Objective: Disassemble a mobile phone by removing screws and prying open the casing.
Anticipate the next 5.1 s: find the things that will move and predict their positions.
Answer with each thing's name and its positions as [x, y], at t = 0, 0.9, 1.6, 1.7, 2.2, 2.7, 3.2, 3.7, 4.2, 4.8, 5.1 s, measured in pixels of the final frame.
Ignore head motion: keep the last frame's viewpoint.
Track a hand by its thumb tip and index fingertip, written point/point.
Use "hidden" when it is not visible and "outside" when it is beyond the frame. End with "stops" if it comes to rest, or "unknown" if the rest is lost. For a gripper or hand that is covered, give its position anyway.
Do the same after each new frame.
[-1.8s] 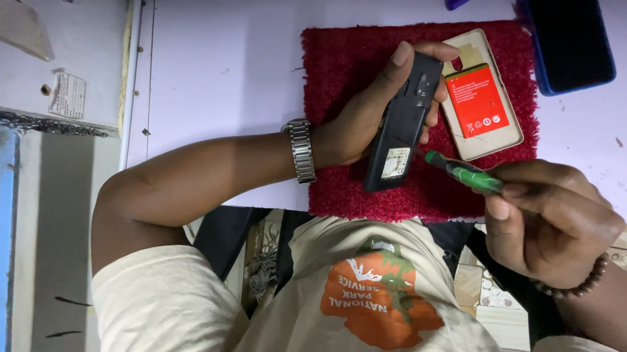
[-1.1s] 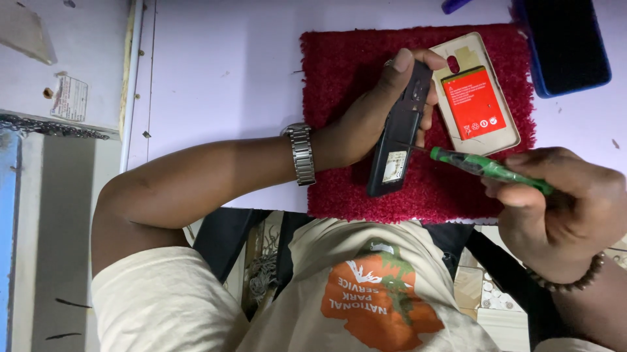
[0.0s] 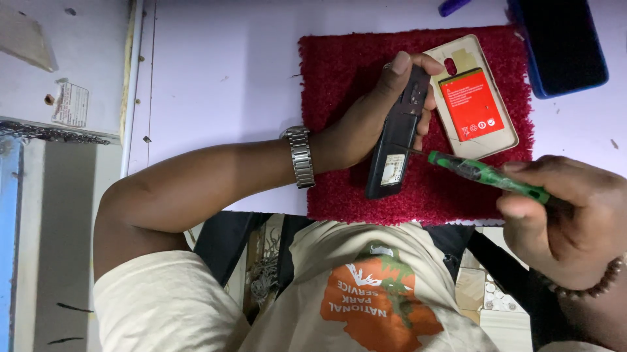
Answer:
black phone body: [398, 131] [403, 134] [393, 148] [393, 149] [401, 135] [403, 133] [405, 140] [405, 140] [403, 137] [402, 133] [401, 133]
green screwdriver: [485, 174] hidden hidden hidden hidden hidden [547, 171] [513, 169] [506, 163] [497, 167] [496, 164]
left hand: [401, 60]/[440, 76] [415, 64]/[446, 81] [415, 65]/[449, 80] [415, 69]/[448, 84] [412, 64]/[453, 78] [414, 64]/[454, 79] [413, 67]/[479, 90] [411, 64]/[478, 101] [409, 60]/[474, 97] [411, 55]/[470, 91] [408, 56]/[468, 92]
right hand: [505, 201]/[506, 171] [514, 193]/[502, 166] [402, 137]/[414, 149] [403, 135]/[418, 151] [482, 142]/[485, 135] [514, 142]/[512, 126] outside/[616, 181] [531, 174]/[591, 188] [533, 172]/[577, 178] [494, 184]/[530, 196] [512, 177]/[516, 181]

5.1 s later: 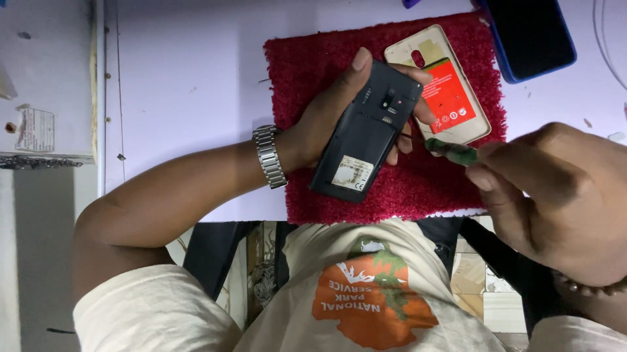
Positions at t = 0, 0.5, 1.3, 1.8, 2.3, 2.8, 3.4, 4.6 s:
black phone body: [366, 130] [366, 130] [365, 142] [366, 144] [366, 144] [368, 144] [368, 146] [368, 152]
green screwdriver: [462, 154] [471, 154] [502, 146] [487, 133] [481, 132] [486, 138] [482, 134] [591, 186]
left hand: [360, 53]/[431, 82] [363, 56]/[430, 81] [369, 74]/[444, 106] [374, 76]/[440, 105] [378, 75]/[447, 106] [383, 74]/[450, 106] [382, 76]/[437, 107] [400, 90]/[449, 104]
right hand: [478, 166]/[485, 169] [454, 170]/[477, 142] [523, 158]/[550, 173] [500, 160]/[530, 151] [487, 163]/[491, 148] [503, 171]/[508, 138] [475, 188]/[509, 146] [566, 172]/[551, 163]

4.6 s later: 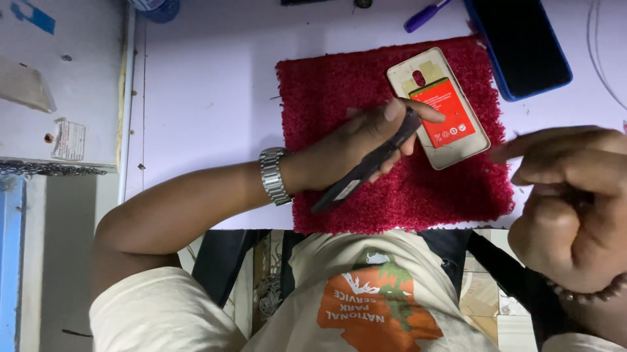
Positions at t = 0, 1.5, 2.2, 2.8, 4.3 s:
black phone body: [368, 163] [395, 151] [376, 178] [373, 177] [373, 189]
green screwdriver: [576, 196] [468, 158] [469, 149] [468, 133] hidden
left hand: [395, 107]/[444, 119] [429, 149]/[437, 117] [401, 118]/[417, 170] [393, 106]/[424, 162] [404, 121]/[401, 191]
right hand: [554, 183]/[537, 174] [430, 145]/[447, 147] [432, 140]/[431, 129] [450, 144]/[426, 116] [419, 151]/[418, 145]

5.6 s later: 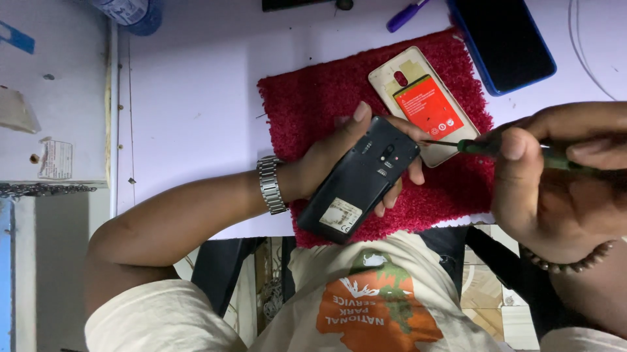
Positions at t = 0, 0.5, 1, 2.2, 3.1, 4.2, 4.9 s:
black phone body: [359, 180] [358, 176] [357, 171] [358, 170] [359, 170] [357, 168] [357, 160]
green screwdriver: [519, 154] [517, 153] [485, 142] [501, 144] [496, 155] [489, 147] [571, 121]
left hand: [362, 109]/[424, 142] [356, 100]/[423, 138] [355, 96]/[422, 131] [354, 94]/[426, 129] [353, 94]/[422, 127] [350, 93]/[419, 125] [344, 98]/[402, 104]
right hand: [525, 129]/[551, 147] [508, 131]/[570, 160] [486, 142]/[499, 158] [503, 158]/[490, 116] [483, 159]/[503, 139] [481, 161]/[484, 131] [557, 110]/[566, 101]

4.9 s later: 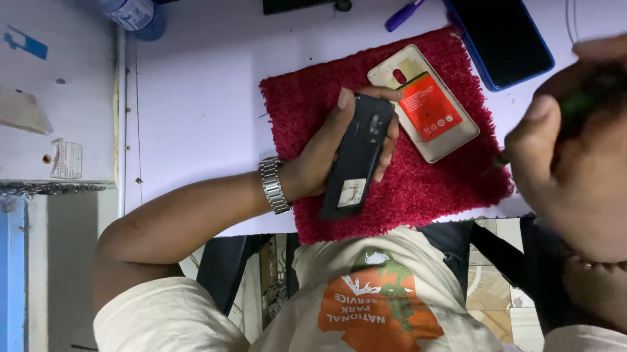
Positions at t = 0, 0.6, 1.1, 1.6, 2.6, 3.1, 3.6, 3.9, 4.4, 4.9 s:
black phone body: [358, 156] [354, 148] [345, 146] [355, 151] [344, 155] [333, 147] [338, 132] [343, 130] [428, 103] [429, 100]
green screwdriver: [563, 112] [488, 121] stops
left hand: [344, 95]/[401, 101] [347, 98]/[362, 95] [339, 91]/[343, 90] [359, 108]/[355, 93] [347, 99]/[367, 92] [312, 91]/[352, 81] [309, 69]/[365, 58] [310, 70]/[351, 53] [405, 175]/[412, 117] [406, 165]/[420, 164]
right hand: [552, 104]/[562, 96] [428, 152]/[437, 140] [376, 207]/[374, 201] [393, 214]/[382, 201] [360, 201]/[376, 204] [351, 215]/[356, 197] [348, 238]/[361, 152] [430, 126]/[365, 147] [479, 104]/[402, 84] [484, 101]/[391, 82]

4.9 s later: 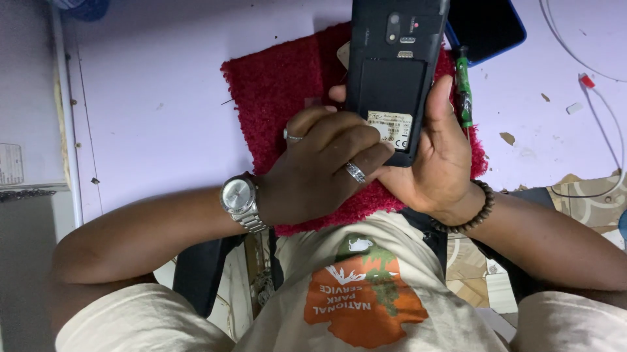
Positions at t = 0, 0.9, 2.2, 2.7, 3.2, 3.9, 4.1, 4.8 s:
black phone body: [394, 78] [410, 77] [438, 92] [416, 77] [413, 70] [352, 124] [349, 125] [354, 129]
left hand: [374, 149]/[388, 148] [365, 148]/[375, 134] [332, 184]/[352, 116] [316, 64]/[301, 71] [331, 106]/[321, 112] [347, 115]/[344, 17] [343, 115]/[342, 19] [345, 117]/[340, 27]
right hand: [449, 77]/[353, 60] [401, 139]/[399, 55] [404, 150]/[426, 81] [406, 119]/[399, 69] [395, 126]/[400, 72] [348, 158]/[353, 70] [351, 159]/[354, 64] [365, 153]/[355, 153]

